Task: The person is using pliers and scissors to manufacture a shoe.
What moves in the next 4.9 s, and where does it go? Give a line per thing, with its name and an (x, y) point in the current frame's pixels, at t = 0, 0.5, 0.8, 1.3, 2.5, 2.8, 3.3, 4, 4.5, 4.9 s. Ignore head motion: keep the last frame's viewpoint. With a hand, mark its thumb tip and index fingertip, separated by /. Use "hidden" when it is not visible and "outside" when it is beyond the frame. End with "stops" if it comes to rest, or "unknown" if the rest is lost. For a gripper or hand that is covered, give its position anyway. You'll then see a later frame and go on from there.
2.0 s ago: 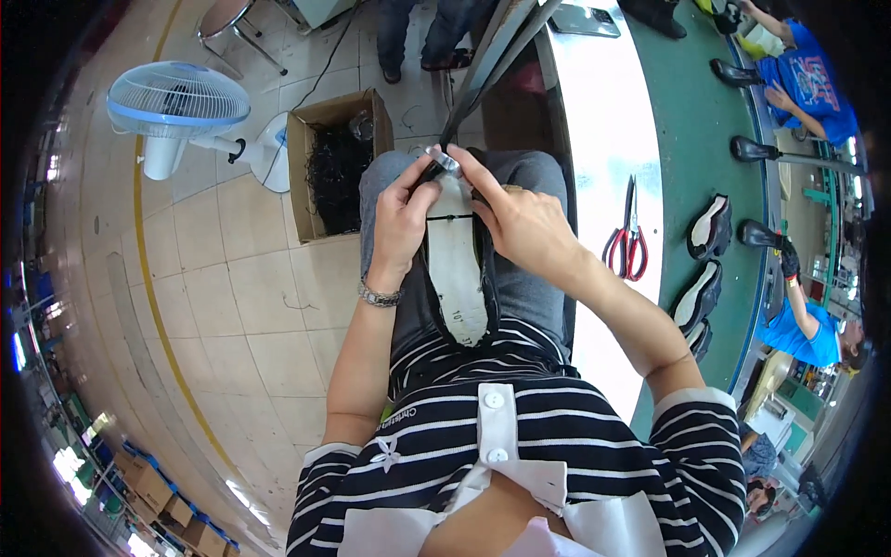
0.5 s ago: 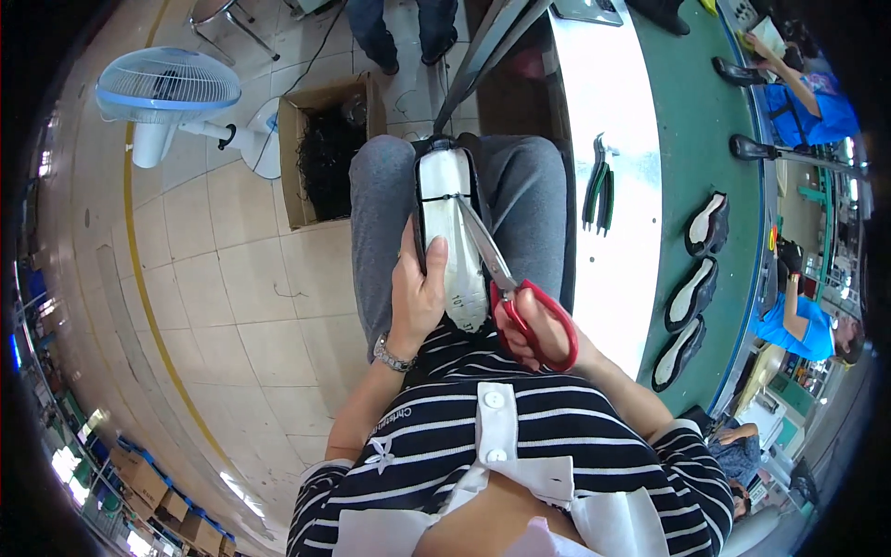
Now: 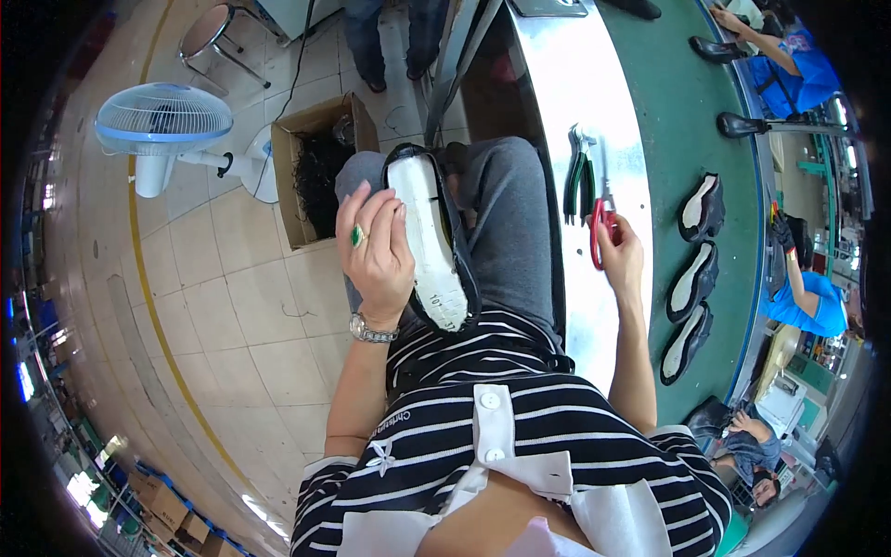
black shoe with white insole: (432, 240) (427, 239) (445, 234) (468, 142) (476, 165) (473, 163) (470, 162) (478, 157) (476, 155) (468, 152)
dark-handled lasting pliers: (579, 168) (583, 165) (594, 183) (599, 184) (562, 136) (556, 138) (555, 133) (507, 159) (485, 158) (473, 149)
red-handled scissors: (604, 206) (619, 193) stops
left hand: (406, 212)/(402, 202) (283, 191)/(265, 174) (454, 220)/(449, 175) (494, 111)/(487, 95) (483, 190)/(496, 141) (481, 187)/(495, 140) (485, 185)/(494, 140) (491, 178)/(486, 143) (450, 185)/(451, 141) (440, 194)/(424, 142)
right hand: (592, 224)/(606, 222) (574, 170)/(601, 157) (584, 173)/(581, 172) (585, 204)/(589, 163) (544, 171)/(537, 120) (543, 160)/(544, 114) (547, 157)/(552, 107) (526, 174)/(518, 118) (504, 177)/(489, 112) (489, 173)/(486, 102)

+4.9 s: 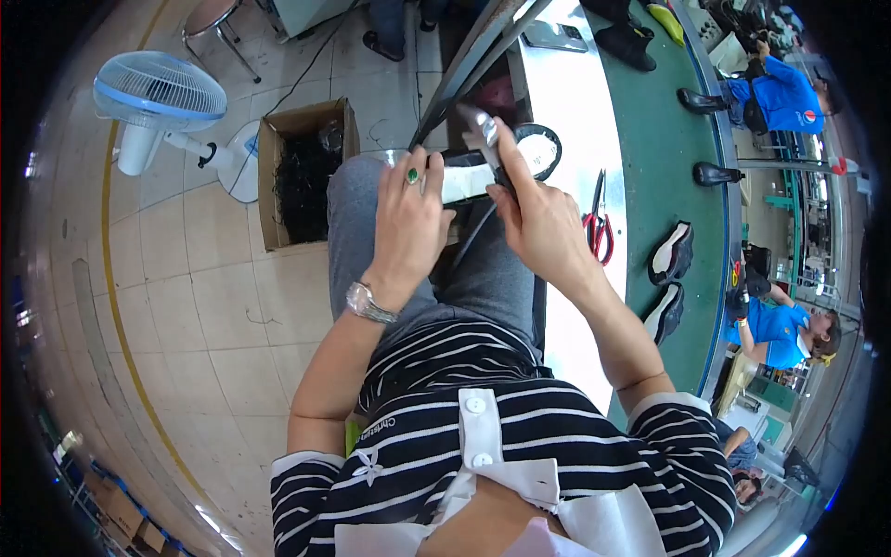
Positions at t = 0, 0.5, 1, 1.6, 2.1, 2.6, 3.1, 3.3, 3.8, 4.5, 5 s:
black shoe with white insole: (471, 171) (474, 178) (412, 242) (431, 240) (434, 243) (430, 249) (431, 247) (430, 251) (438, 245) stops
dark-handled lasting pliers: (500, 170) (489, 188) (502, 269) (458, 277) (471, 300) (457, 197) (450, 227) (448, 248) (465, 300) (441, 278) (438, 305)
left hand: (444, 210)/(438, 156) (441, 214)/(434, 137) (396, 257)/(373, 235) (413, 280)/(399, 263) (411, 227)/(416, 200) (421, 230)/(409, 197) (430, 254)/(410, 201) (430, 267)/(405, 200) (390, 257)/(412, 229) (430, 284)/(400, 223) (446, 322)/(402, 226)
right hand: (500, 194)/(508, 125) (497, 201)/(489, 144) (502, 295)/(494, 240) (481, 297)/(435, 251) (475, 316)/(447, 262) (483, 217)/(435, 172) (465, 247)/(421, 197) (464, 266)/(422, 218) (506, 290)/(425, 300) (462, 292)/(408, 253) (468, 312)/(395, 302)

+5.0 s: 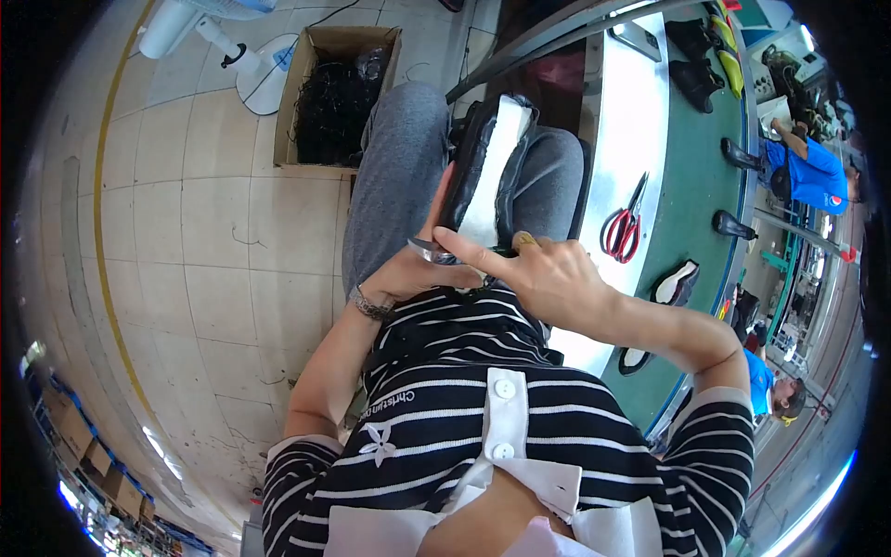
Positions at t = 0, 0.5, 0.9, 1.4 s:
black shoe with white insole: (487, 192) (476, 199) (471, 197) (493, 209)
dark-handled lasting pliers: (483, 258) (467, 296) (485, 260) (574, 196)
left hand: (477, 278)/(452, 166) (473, 291)/(448, 190) (462, 299)/(450, 226) (511, 208)/(473, 150)
right hand: (507, 273)/(441, 243) (507, 283)/(448, 253) (506, 264)/(448, 229) (558, 214)/(581, 151)

